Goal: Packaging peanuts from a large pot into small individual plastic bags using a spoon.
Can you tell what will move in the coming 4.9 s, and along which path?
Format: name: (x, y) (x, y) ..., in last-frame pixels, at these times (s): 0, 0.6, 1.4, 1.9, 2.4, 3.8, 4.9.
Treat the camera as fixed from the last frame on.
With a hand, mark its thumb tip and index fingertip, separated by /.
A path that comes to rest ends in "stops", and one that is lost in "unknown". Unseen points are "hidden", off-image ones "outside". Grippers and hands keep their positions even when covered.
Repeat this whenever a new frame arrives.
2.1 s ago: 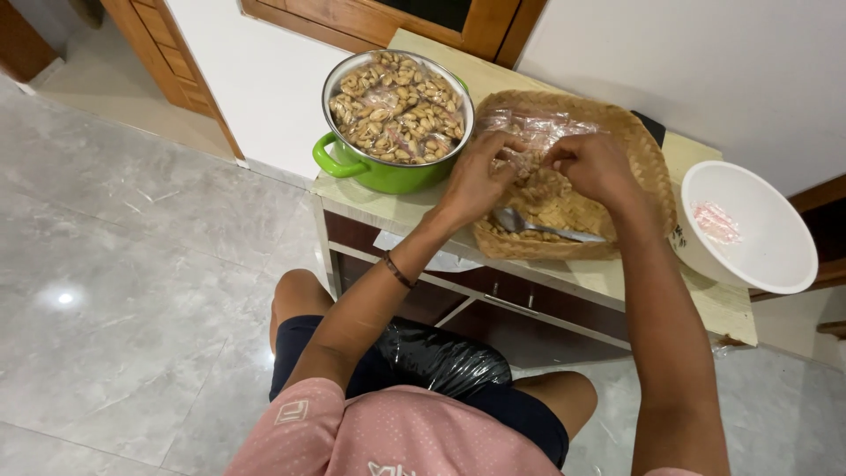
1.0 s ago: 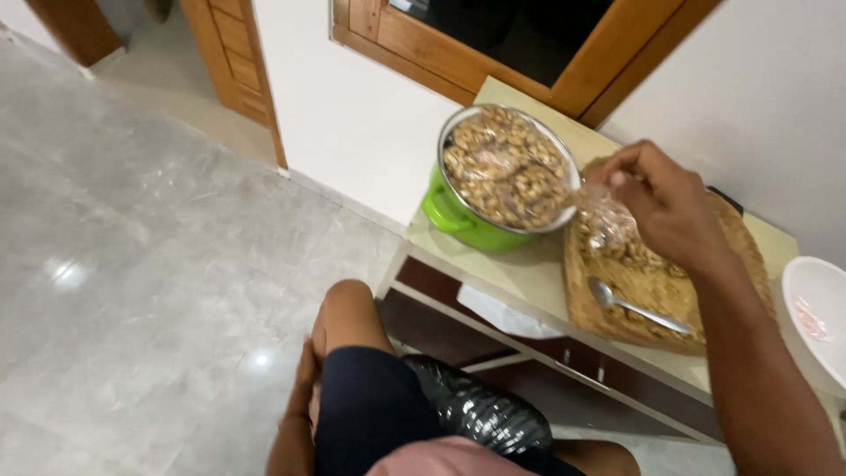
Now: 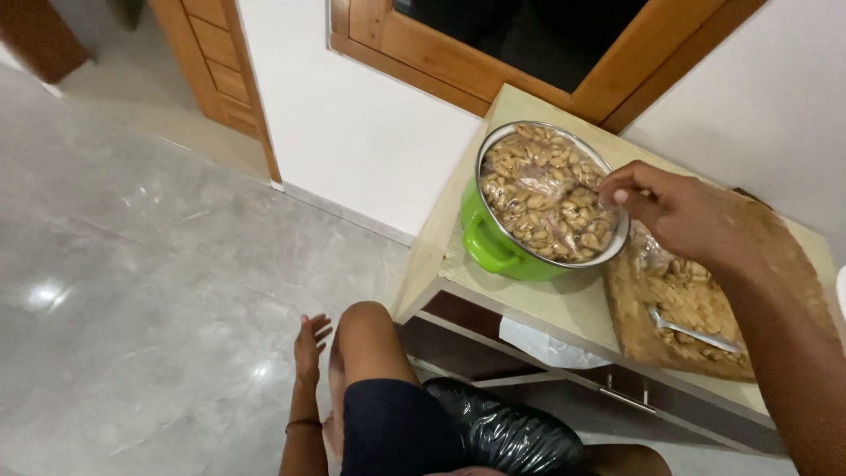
small bag of peanuts: (584, 214) (565, 156) (550, 152) stops
small bag of peanuts: hidden (492, 128) (694, 192) (648, 200) (644, 198) hidden hidden
left hand: (302, 316)/(324, 315) (483, 141)/(489, 109) (685, 198)/(686, 187) (607, 193)/(608, 189) (607, 189)/(609, 187) (666, 208)/(655, 207) (657, 215)/(671, 194)
right hand: (619, 192)/(603, 198) (595, 156)/(593, 131) (673, 209)/(688, 161) (665, 222)/(669, 221) (660, 211)/(657, 200) (669, 228)/(670, 222) (660, 230)/(663, 221)

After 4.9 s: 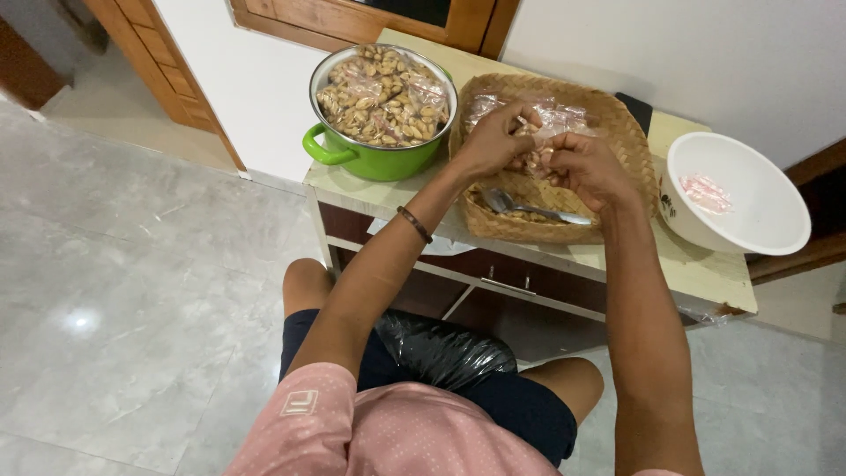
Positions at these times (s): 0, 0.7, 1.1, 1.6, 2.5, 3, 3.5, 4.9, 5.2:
small bag of peanuts: (538, 156) (540, 156) (541, 159) (527, 165) (522, 150) (532, 148) (533, 147) (413, 102) (410, 109)
left hand: (532, 143)/(541, 122) (526, 157)/(530, 145) (532, 173)/(538, 162) (528, 152)/(533, 155) (525, 141)/(535, 134) (537, 137)/(534, 105) (525, 148)/(531, 115) (407, 90)/(407, 92) (391, 103)/(401, 91)
right hand: (541, 158)/(544, 150) (557, 154)/(553, 147) (552, 154)/(550, 144) (541, 160)/(539, 137) (520, 203)/(516, 190) (540, 155)/(549, 145) (545, 148)/(546, 147) (577, 157)/(572, 156) (576, 159)/(568, 161)

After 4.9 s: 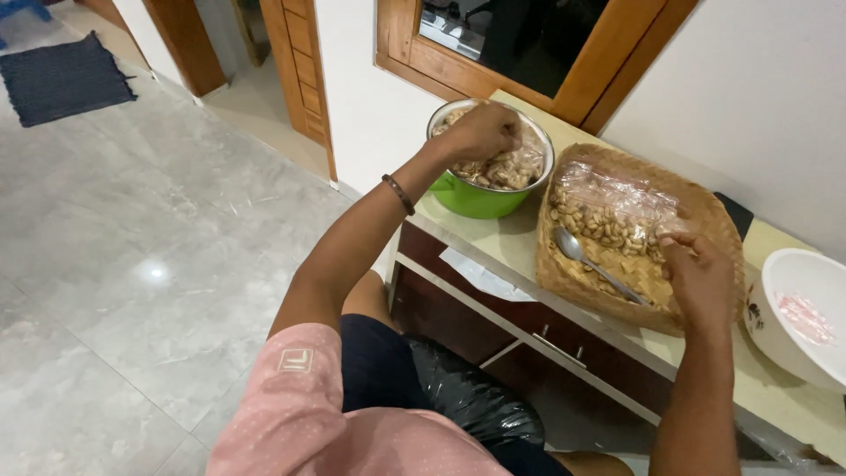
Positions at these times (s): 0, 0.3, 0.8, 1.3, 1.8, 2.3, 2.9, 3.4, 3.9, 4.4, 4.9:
small bag of peanuts: (493, 116) (493, 116) (493, 116) (487, 110) (492, 82) (632, 221) (650, 243) (643, 252) stops
left hand: (515, 144)/(515, 146) (499, 152)/(510, 144) (526, 173)/(515, 184) (473, 106)/(482, 101) (465, 85)/(472, 85) (620, 218)/(628, 215) (638, 273)/(644, 245) (631, 267)/(625, 270) (621, 279)/(618, 271) (632, 283)/(631, 269) (637, 271)/(623, 268)
right hand: (667, 240)/(661, 238) (665, 241)/(656, 242) (623, 291)/(609, 289) (613, 271)/(602, 277) (627, 259)/(614, 254) (665, 246)/(675, 219) (657, 245)/(669, 229) (634, 273)/(646, 237) (645, 272)/(642, 257) (641, 269)/(645, 266) (645, 269)/(643, 276)

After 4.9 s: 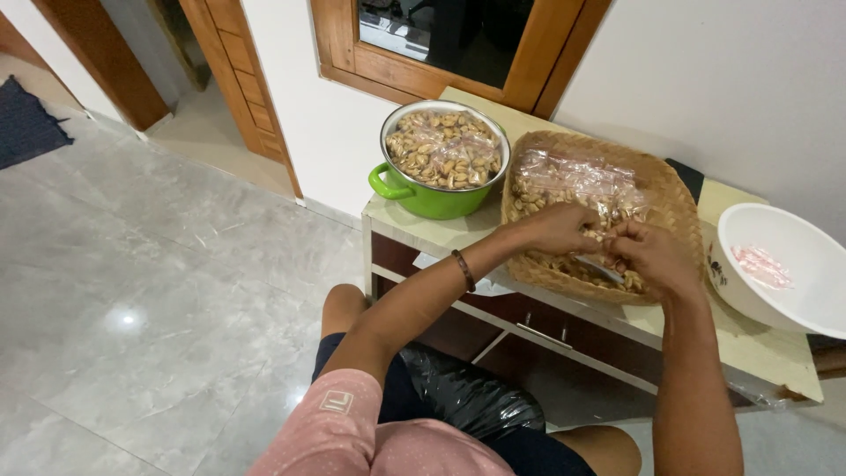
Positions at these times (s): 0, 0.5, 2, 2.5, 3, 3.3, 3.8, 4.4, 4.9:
small clear zip bag: hidden hidden hidden hidden hidden hidden (756, 278) (802, 278) (654, 235)
small bag of peanuts: (601, 235) (613, 223) (629, 220) (635, 196) stops
left hand: (602, 249)/(589, 247) (591, 246)/(593, 220) (509, 187)/(514, 180) (407, 215)/(410, 205) (414, 227)/(416, 218) (545, 306)/(552, 254) (515, 263)/(524, 260) (515, 261)/(524, 258) (579, 243)/(578, 216)
right hand: (610, 245)/(609, 252) (618, 228)/(619, 223) (642, 227)/(643, 212) (562, 265)/(558, 267) (667, 237)/(650, 221) (833, 250)/(817, 238) (754, 299)/(740, 278) (805, 282)/(825, 281) (660, 247)/(687, 214)

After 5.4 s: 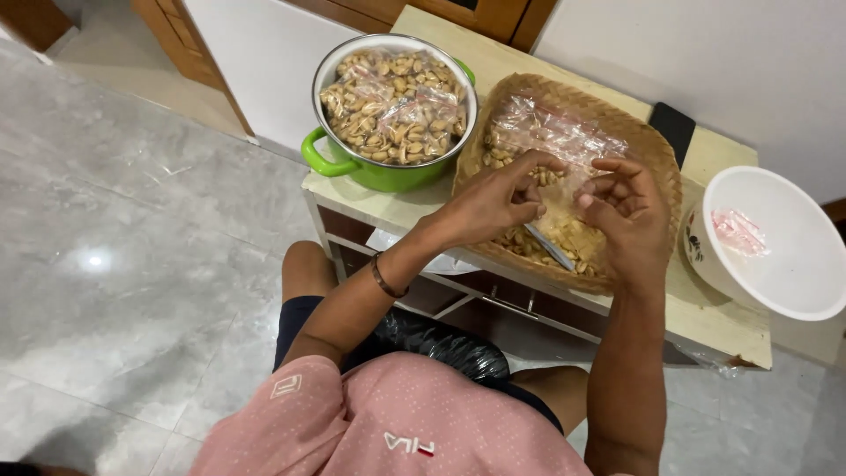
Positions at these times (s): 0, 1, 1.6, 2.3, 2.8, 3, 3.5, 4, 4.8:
small clear zip bag: (566, 193) (573, 202) (570, 209) (569, 214) (571, 215) (569, 215) (568, 216) (560, 216) (559, 220)
left hand: (537, 215)/(562, 174) (568, 236)/(587, 173) (567, 241)/(597, 171) (568, 246)/(599, 179) (560, 245)/(596, 191) (559, 242)/(594, 185) (560, 237)/(573, 187) (561, 224)/(569, 183) (550, 241)/(578, 198)
right hand: (580, 198)/(602, 159) (594, 199)/(605, 171) (581, 208)/(601, 176) (576, 217)/(600, 180) (569, 208)/(604, 188) (567, 204)/(602, 188) (575, 205)/(583, 198) (555, 215)/(556, 206) (571, 210)/(553, 219)

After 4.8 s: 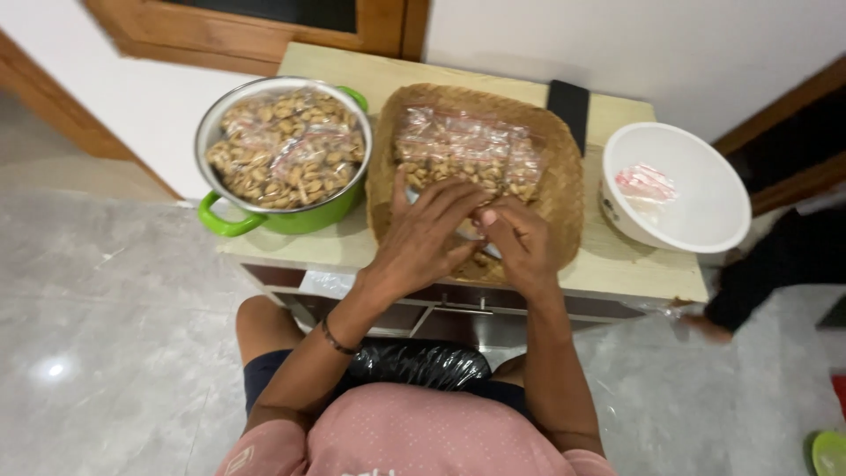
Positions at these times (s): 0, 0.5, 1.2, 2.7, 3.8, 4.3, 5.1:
metal spoon: (465, 234) (465, 234) (465, 234) (464, 226) (479, 214) (499, 249) (498, 188)
small clear zip bag: (477, 222) (473, 222) (470, 219) (424, 173) (430, 184) (453, 199) (467, 198)
left hand: (475, 244)/(486, 198) (467, 239)/(480, 195) (470, 238)/(479, 190) (438, 186)/(416, 135) (443, 204)/(432, 155) (464, 226)/(456, 165) (462, 231)/(462, 170)
right hand: (485, 210)/(473, 222) (488, 207)/(469, 228) (488, 207)/(471, 227) (472, 241)/(476, 230) (517, 216)/(506, 222) (527, 243)/(522, 253) (538, 171)/(528, 181)

